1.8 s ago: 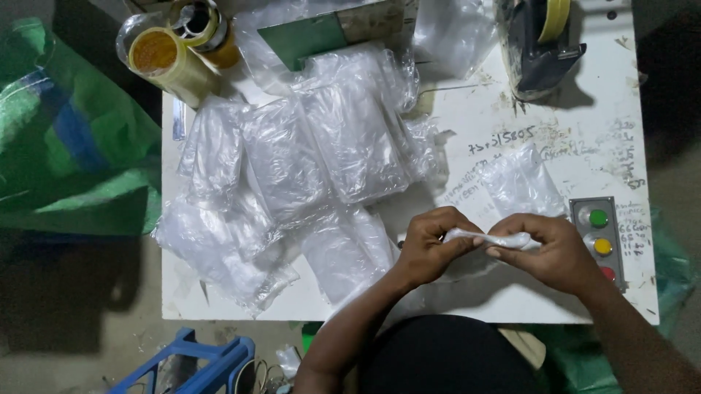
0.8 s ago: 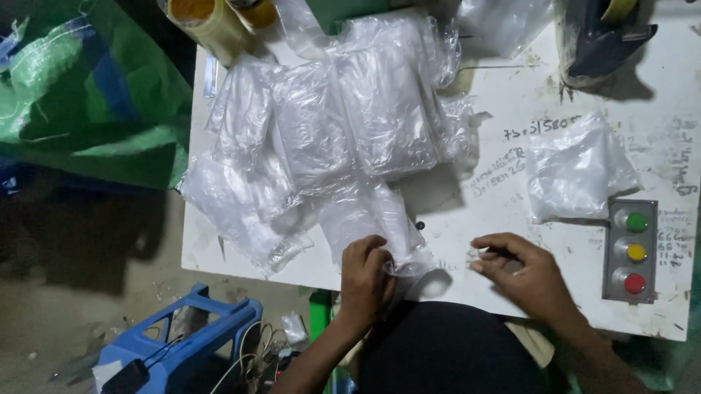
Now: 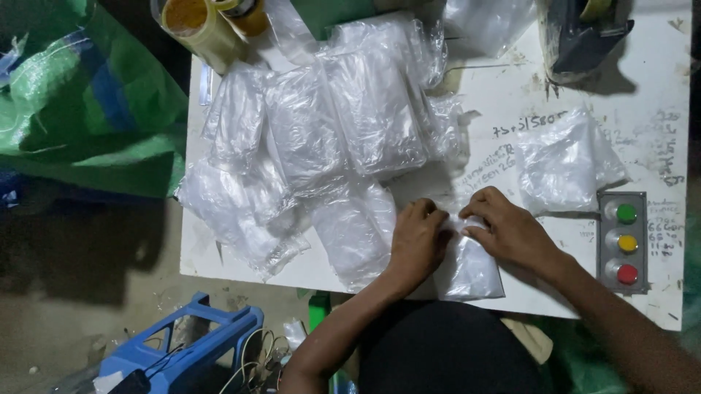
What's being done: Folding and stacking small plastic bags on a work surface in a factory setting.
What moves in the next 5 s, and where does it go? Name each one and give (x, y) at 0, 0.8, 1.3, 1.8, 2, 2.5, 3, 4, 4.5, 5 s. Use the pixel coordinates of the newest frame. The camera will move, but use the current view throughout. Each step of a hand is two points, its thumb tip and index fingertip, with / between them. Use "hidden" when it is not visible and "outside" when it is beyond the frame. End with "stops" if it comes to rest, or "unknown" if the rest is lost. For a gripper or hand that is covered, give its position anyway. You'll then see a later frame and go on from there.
small clear plastic bag packet: (605, 156) (605, 156) (605, 156) (605, 156) (605, 156) (605, 156) (605, 156) (582, 150) hidden hidden
small clear plastic bag packet: (556, 167) (556, 167) (556, 167) (556, 167) (556, 167) (556, 167) (556, 167) (592, 140) hidden hidden
small clear plastic bag packet: (468, 260) (470, 275) (452, 219) (446, 202) (447, 201) (445, 194) (462, 206) (604, 126) hidden hidden
small clear plastic bag packet: hidden hidden hidden hidden hidden hidden hidden (361, 238) (361, 238) (389, 244)
left hand: (450, 234)/(446, 217) (462, 245)/(454, 242) (447, 228)/(439, 228) (467, 225)/(463, 217) (472, 224)/(468, 218) (473, 218)/(473, 222) (474, 219)/(476, 220) (349, 255)/(316, 239) (309, 270)/(305, 236) (361, 266)/(376, 255)
right hand: (466, 231)/(464, 218) (479, 250)/(482, 245) (588, 109)/(588, 108) outside/(614, 16) (611, 7)/(622, 5) (515, 193)/(515, 198) (480, 213)/(489, 227) (574, 166)/(615, 144) unknown

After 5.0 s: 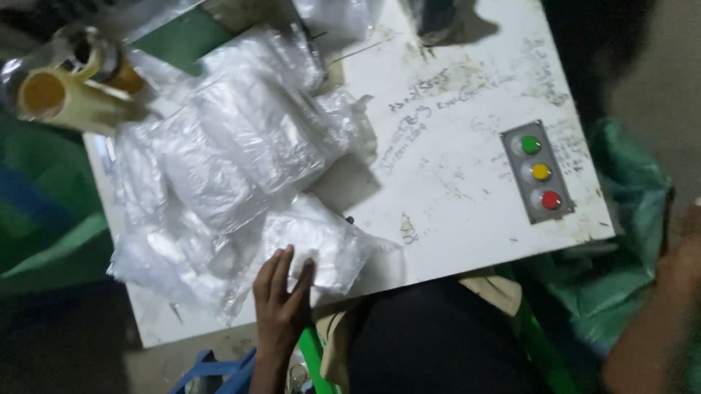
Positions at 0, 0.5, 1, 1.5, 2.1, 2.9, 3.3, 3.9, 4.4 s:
small clear plastic bag packet: (315, 247) (421, 222) (457, 156) stops
small clear plastic bag packet: hidden (426, 242) (400, 223) (396, 212) (414, 259) (401, 220) (424, 237) (409, 193) (405, 217)
left hand: (302, 277)/(311, 262) (383, 220)/(392, 213) (393, 219)/(372, 205) (392, 222)/(393, 202) (387, 285)/(402, 274) (386, 254)/(367, 242) (400, 211)/(377, 184) (455, 233)/(432, 190) (389, 203)/(389, 193)
right hand: (693, 208)/(681, 207) (440, 235)/(441, 211) (475, 173)/(496, 142) (423, 221)/(417, 193) (451, 267)/(448, 270) (435, 208)/(453, 200) (421, 188)/(427, 154) (408, 219)/(389, 193) (409, 191)/(395, 186)

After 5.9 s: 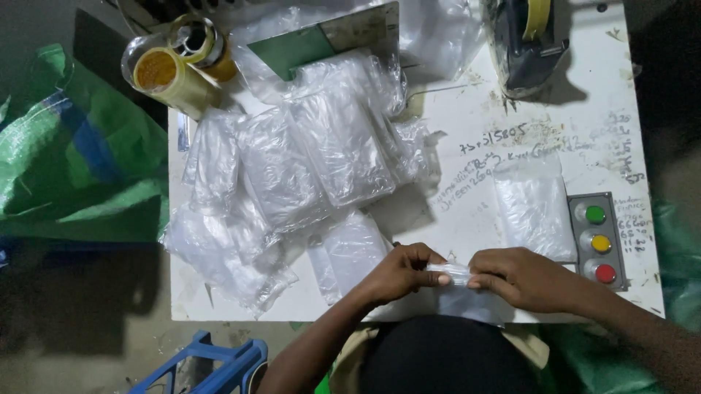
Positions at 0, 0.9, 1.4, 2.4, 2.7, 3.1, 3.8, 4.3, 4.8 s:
small clear plastic bag packet: (466, 290) (423, 222) (431, 219) (528, 213) stops
small clear plastic bag packet: (356, 252) (356, 252) (356, 252) (438, 299) (448, 271) (451, 286) (454, 296) (416, 239) (431, 227)
left hand: (448, 277)/(446, 271) (448, 243)/(448, 236) (456, 239)/(454, 235) (393, 296)/(401, 285) (412, 249)/(415, 233) (439, 253)/(434, 251) (441, 284)/(435, 275) (411, 261)/(406, 254) (445, 248)/(443, 240)
right hand: (470, 283)/(482, 289) (555, 71)/(560, 73) (463, 226)/(472, 227) (448, 289)/(440, 246) (462, 285)/(471, 260) (452, 253)/(448, 247) (463, 281)/(469, 284) (558, 20)/(546, 36) (516, 159)/(518, 168)

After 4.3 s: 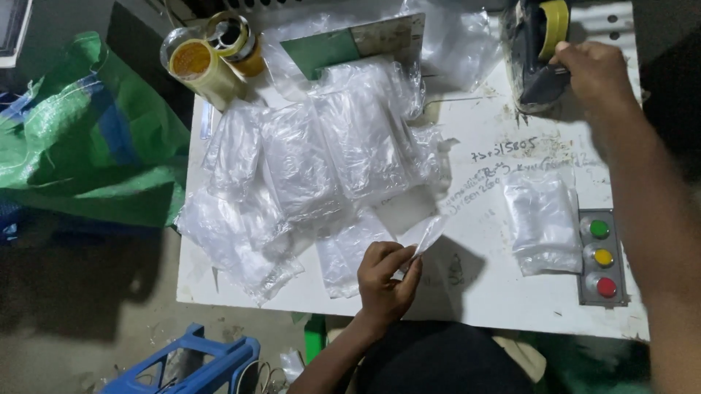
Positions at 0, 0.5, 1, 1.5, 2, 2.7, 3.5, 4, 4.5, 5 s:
small clear plastic bag packet: (424, 238) (438, 224) (420, 232) (456, 270) (474, 282) (475, 208) (453, 182) stops
small clear plastic bag packet: (354, 247) (354, 247) (354, 247) (354, 247) (354, 247) (365, 250) (431, 278) (431, 290) (430, 296) (400, 253)
left hand: (417, 258)/(413, 251) (450, 250)/(450, 241) (426, 243)/(426, 240) (464, 279)/(464, 273) (465, 292)/(468, 284) (380, 299)/(380, 264) (398, 251)/(396, 236) (420, 269)/(415, 252) (427, 281)/(418, 262) (396, 265)/(393, 258)
right hand: (570, 48)/(558, 61) (523, 172)/(524, 181) (470, 258)/(465, 258) (476, 278)/(475, 240) (490, 301)/(488, 279) (501, 244)/(524, 199) (456, 285)/(459, 262) (437, 267)/(429, 249) (436, 282)/(443, 291) (591, 41)/(568, 61)

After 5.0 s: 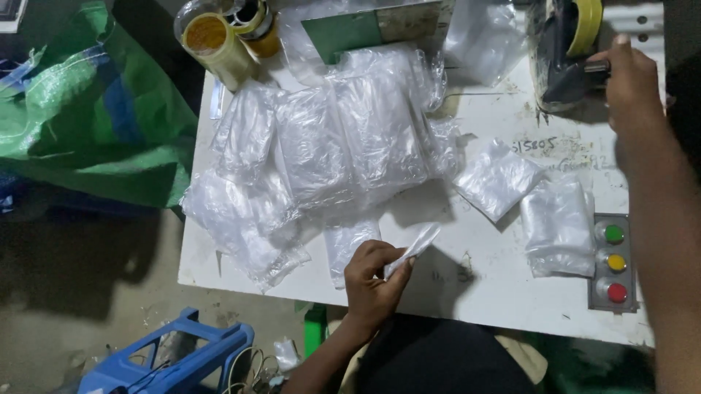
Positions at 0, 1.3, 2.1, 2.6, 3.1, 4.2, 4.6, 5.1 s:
small clear plastic bag packet: (414, 246) (455, 253) (500, 212) stops
small clear plastic bag packet: (350, 241) (350, 241) (347, 244) (425, 270) (433, 285) (389, 253) (391, 243) (425, 238)
left hand: (410, 259)/(407, 251) (452, 260)/(449, 259) (345, 280)/(349, 266) (387, 231)/(391, 222) (420, 255)/(419, 249) (385, 265)/(381, 265) (391, 257)/(386, 256) (446, 259)/(443, 257)
right hand: (624, 39)/(596, 60) (462, 264)/(469, 222) (502, 247)/(502, 232) (449, 285)/(460, 259) (438, 250)/(436, 243) (619, 44)/(606, 55) (594, 77)/(594, 89) (597, 128)/(591, 132)

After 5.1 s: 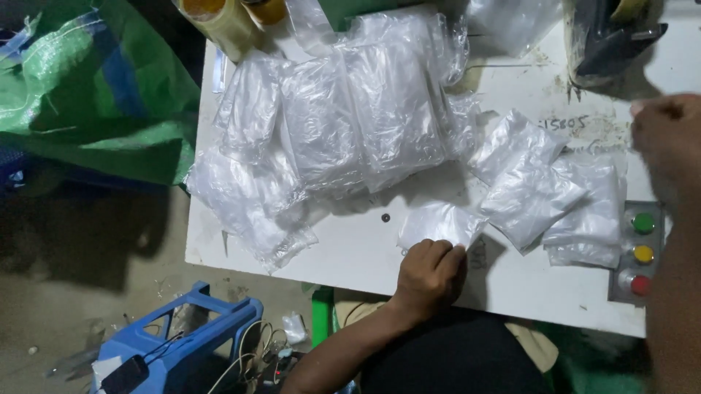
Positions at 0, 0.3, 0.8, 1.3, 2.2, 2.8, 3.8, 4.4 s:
small clear plastic bag packet: (440, 227) (450, 221) (486, 253) (494, 271) (530, 208) stops
small clear plastic bag packet: hidden hidden hidden hidden (441, 265) (444, 281) (393, 234) (420, 225)
left hand: (464, 250)/(460, 248) (465, 250)/(470, 246) (473, 269)/(472, 263) (462, 257)/(465, 243) (409, 227)/(405, 212) (427, 255)/(426, 239) (394, 251)/(389, 247) (444, 246)/(444, 251)
right hand: (641, 108)/(633, 113) (504, 245)/(494, 210) (493, 274)/(505, 231) (515, 274)/(512, 260) (461, 265)/(471, 242) (450, 248)/(448, 241) (658, 1)/(638, 17) (529, 178)/(529, 187)

